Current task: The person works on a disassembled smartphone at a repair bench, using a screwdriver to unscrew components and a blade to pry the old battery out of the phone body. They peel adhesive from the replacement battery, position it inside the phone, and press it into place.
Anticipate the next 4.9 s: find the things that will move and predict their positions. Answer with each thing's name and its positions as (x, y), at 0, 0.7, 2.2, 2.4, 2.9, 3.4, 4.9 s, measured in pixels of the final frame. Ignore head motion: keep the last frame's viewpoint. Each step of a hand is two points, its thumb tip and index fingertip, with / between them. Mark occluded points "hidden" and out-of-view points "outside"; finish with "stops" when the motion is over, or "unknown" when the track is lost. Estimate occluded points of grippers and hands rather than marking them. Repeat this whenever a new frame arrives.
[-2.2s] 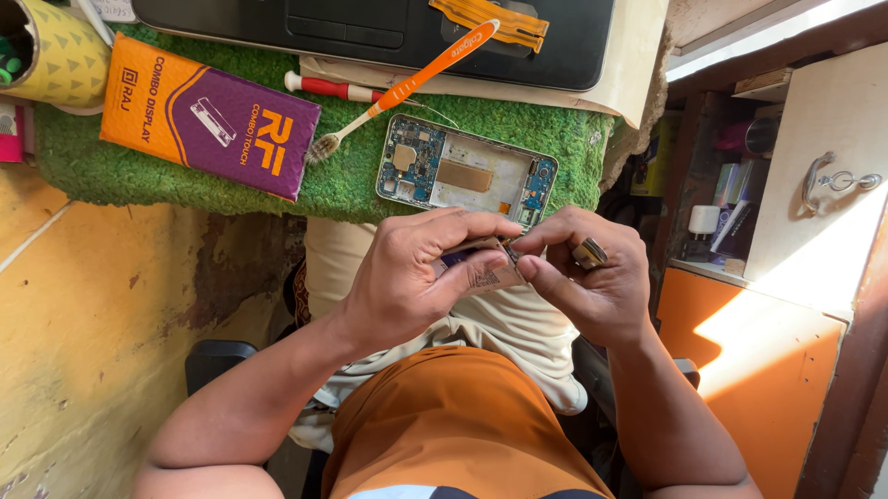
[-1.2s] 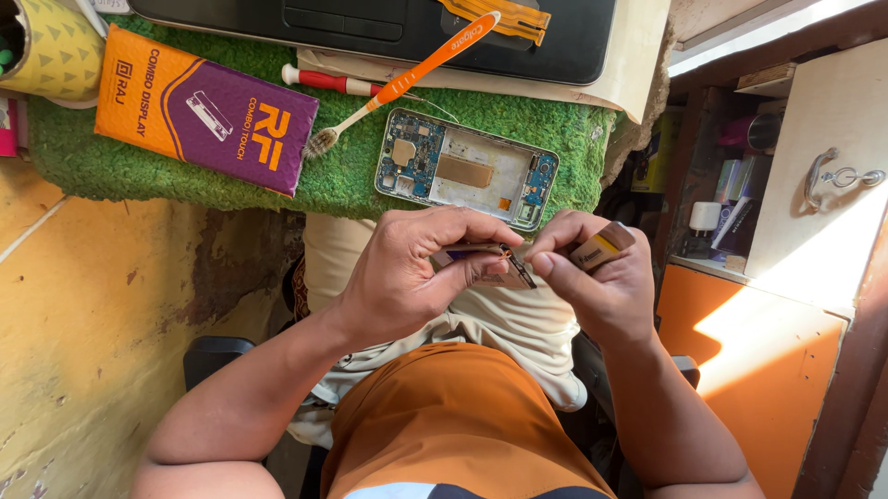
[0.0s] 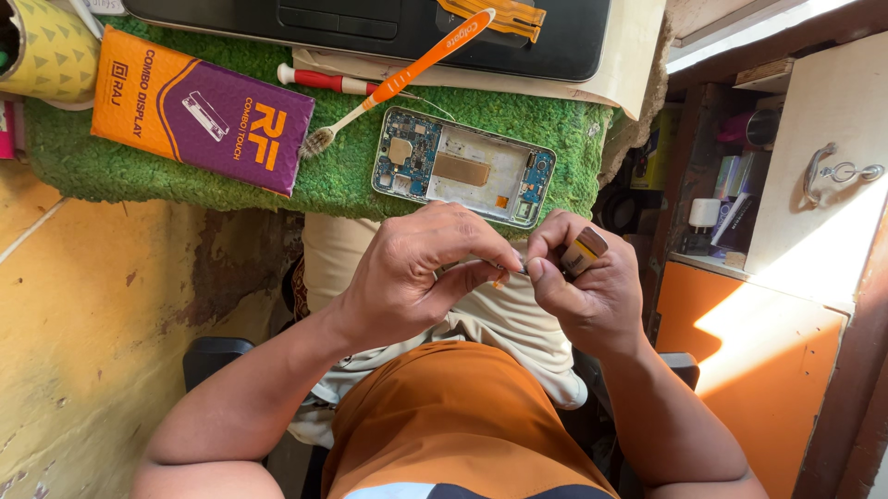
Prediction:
phone battery with blue label: (497, 274) (499, 261) (501, 302) (501, 304) (503, 312) (500, 304) (386, 175)
flat metal pry blade: (580, 251) (602, 294) (639, 327) (628, 315) (616, 310) (613, 289) (440, 161)
orange and white toothbrush: (398, 80) (398, 80) (398, 80) (398, 80) (398, 80) (398, 80) (439, 77)
left hand: (498, 272)/(510, 265) (493, 323)/(517, 319) (500, 313)/(491, 290) (504, 311)/(494, 280) (503, 307)/(496, 276) (498, 297)/(493, 268) (390, 171)/(386, 117)
right hand: (535, 266)/(537, 266) (535, 310)/(545, 277) (578, 341)/(597, 298) (558, 333)/(586, 280) (552, 318)/(578, 270) (559, 301)/(571, 262) (499, 70)/(482, 53)

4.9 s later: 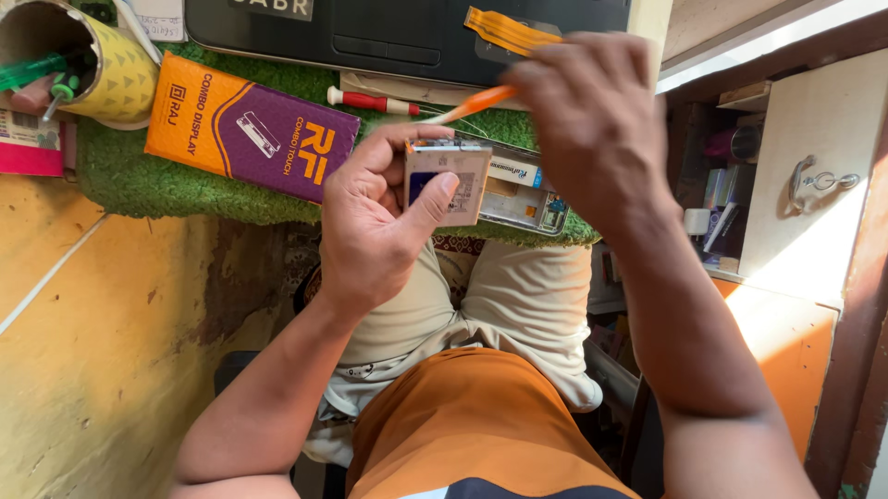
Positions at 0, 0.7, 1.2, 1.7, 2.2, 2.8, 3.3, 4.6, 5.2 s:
phone battery with blue label: (447, 184) (459, 185) (470, 201) (468, 201) (476, 207) (488, 230) (485, 220) (468, 208) (474, 179)
orange and white toothbrush: (493, 97) (587, 199) (586, 211) (587, 209) (583, 211) (557, 131) (517, 123) stops
red and white screwdriver: (387, 105) (387, 105) (387, 105) (387, 105) (387, 105) (387, 105) (387, 105) (553, 20) (583, 214)
left hand: (452, 181)/(448, 133) (467, 185)/(468, 147) (479, 197)/(481, 150) (481, 195)/(479, 143) (487, 203)/(487, 148) (495, 227)/(502, 186) (495, 217)/(498, 181) (478, 204)/(476, 143) (490, 221)/(496, 163)
right hand: (541, 91)/(528, 76) (598, 207)/(601, 180) (604, 212)/(608, 183) (601, 215)/(605, 185) (598, 216)/(601, 185) (596, 155)/(578, 137) (570, 140)/(547, 121) (513, 70)/(528, 61) (555, 212)/(551, 193)

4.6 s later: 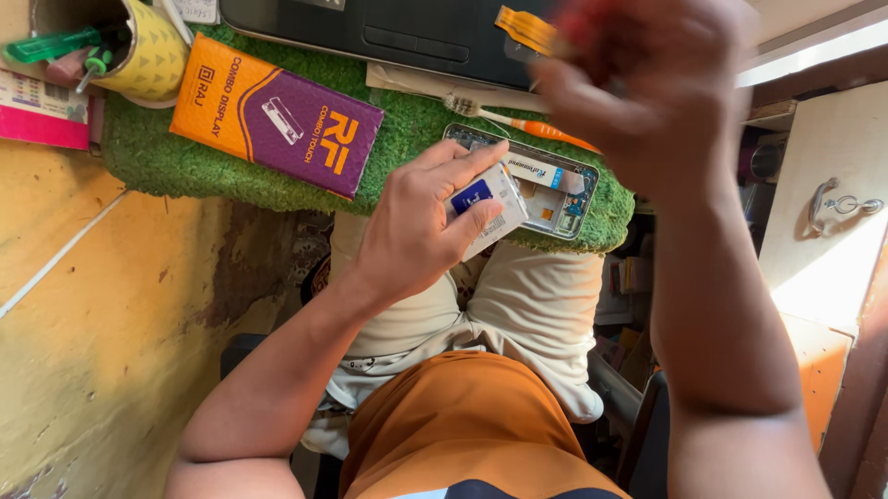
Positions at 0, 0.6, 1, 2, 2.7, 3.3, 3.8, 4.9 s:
phone battery with blue label: (484, 209) (492, 181) (493, 179) hidden (496, 179) hidden hidden hidden
red and white screwdriver: (586, 25) (601, 222) (597, 220) (597, 222) stops
left hand: (494, 206)/(497, 145) (505, 223)/(515, 165) (502, 220)/(521, 170) unknown
right hand: (541, 73)/(556, 65) (571, 219)/(569, 200) (565, 216)/(564, 198) (563, 217)/(562, 201) stops

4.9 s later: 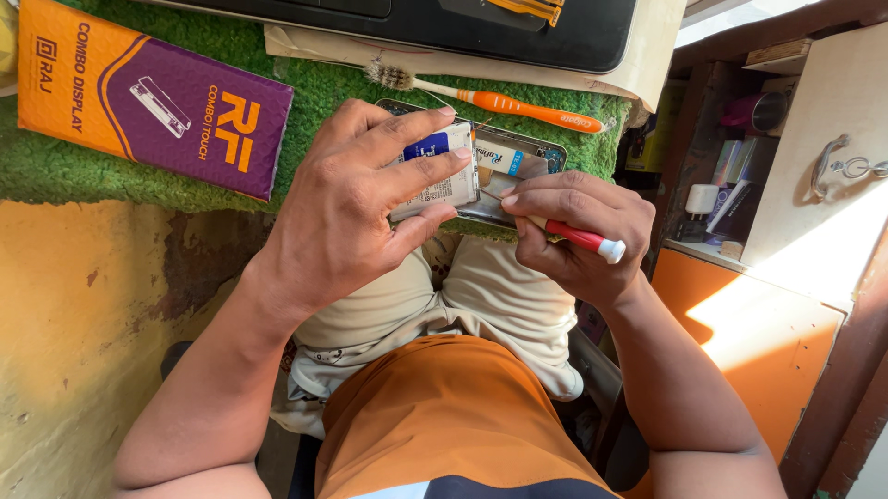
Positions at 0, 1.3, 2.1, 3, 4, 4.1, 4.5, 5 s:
phone battery with blue label: hidden (437, 170) hidden (437, 169) (437, 171) (435, 170) (475, 220) (484, 237)
red and white screwdriver: (552, 226) (553, 226) (554, 227) (551, 226) (569, 226) (579, 220) (610, 219) (620, 225)
right hand: (521, 213)/(517, 198) (521, 213)/(518, 198) (522, 213)/(516, 199) (522, 210)/(515, 196) (532, 214)/(530, 197) (543, 206)/(543, 190) (559, 222)/(569, 205) (558, 231)/(593, 214)

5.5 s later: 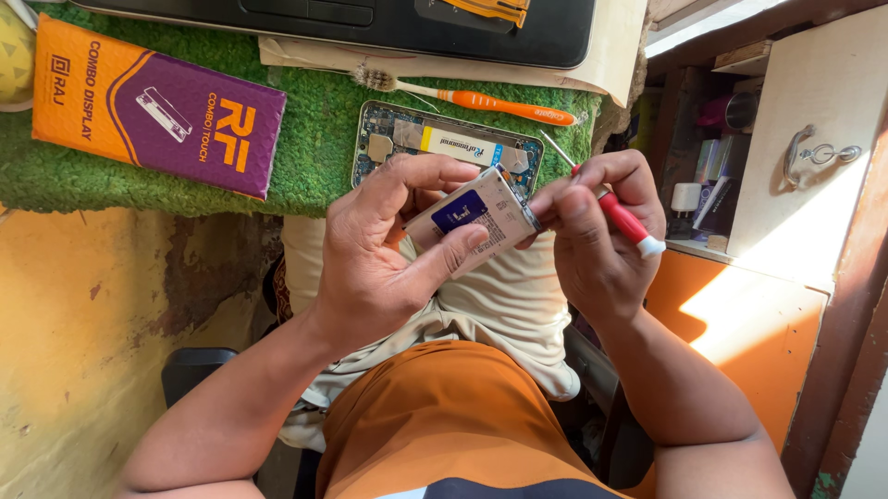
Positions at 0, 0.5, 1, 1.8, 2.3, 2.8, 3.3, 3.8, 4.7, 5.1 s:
phone battery with blue label: (470, 222) (467, 222) (480, 239) (469, 249) (473, 254) (472, 255) (472, 255) (473, 252) (469, 256) (474, 241)
red and white screwdriver: (605, 201) (604, 196) (599, 202) (601, 241) (605, 242) (603, 244) (603, 245) (614, 238) (522, 272) (598, 214)
left hand: (481, 231)/(468, 177) (478, 235)/(461, 181) (488, 248)/(478, 185) (480, 250)/(498, 206) (483, 258)/(501, 211) (478, 259)/(501, 211) (479, 258)/(500, 211) (481, 255)/(498, 209) (488, 254)/(469, 178) (489, 248)/(472, 174)
right hand: (576, 199)/(587, 187) (544, 214)/(582, 185) (565, 206)/(579, 190) (546, 244)/(553, 222) (550, 244)/(556, 229) (548, 246)/(552, 230) (544, 249)/(549, 229) (571, 238)/(568, 216) (501, 270)/(507, 244) (540, 211)/(572, 193)

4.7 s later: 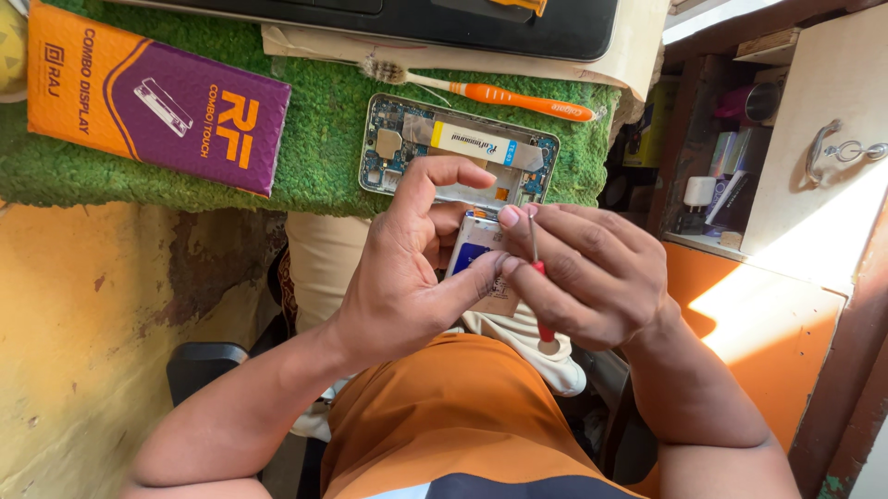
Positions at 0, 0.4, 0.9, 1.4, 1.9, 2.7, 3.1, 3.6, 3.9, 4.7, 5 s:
phone battery with blue label: (483, 261) (488, 245) (465, 214) (267, 102) (302, 114) (326, 108) (352, 102) (352, 102) (352, 102) (352, 102) hidden
flat metal pry blade: (472, 144) (472, 144) (472, 144) (472, 144) (468, 136) (477, 108) (482, 108) stops
red and white screwdriver: (540, 280) (620, 219) (626, 213) (562, 174) (549, 166) (556, 152) stops
left hand: (503, 260)/(485, 180) (504, 253)/(488, 176) (473, 219)/(466, 161) (284, 81)/(231, 8) (327, 133)/(274, 33) (315, 109)/(301, 73) (332, 86)/(339, 50) (331, 62)/(332, 87) (349, 61)/(333, 89) (339, 55)/(320, 76) (364, 12)/(348, 29)
right hand: (517, 277)/(524, 251) (558, 213)/(593, 196) (558, 216)/(598, 185) (509, 168)/(540, 146) (509, 151)/(528, 140) (535, 125)/(543, 121) (539, 129)/(545, 124) (540, 127)/(550, 120) (541, 124)/(552, 120) (541, 126)/(551, 121) (542, 134)/(549, 117)

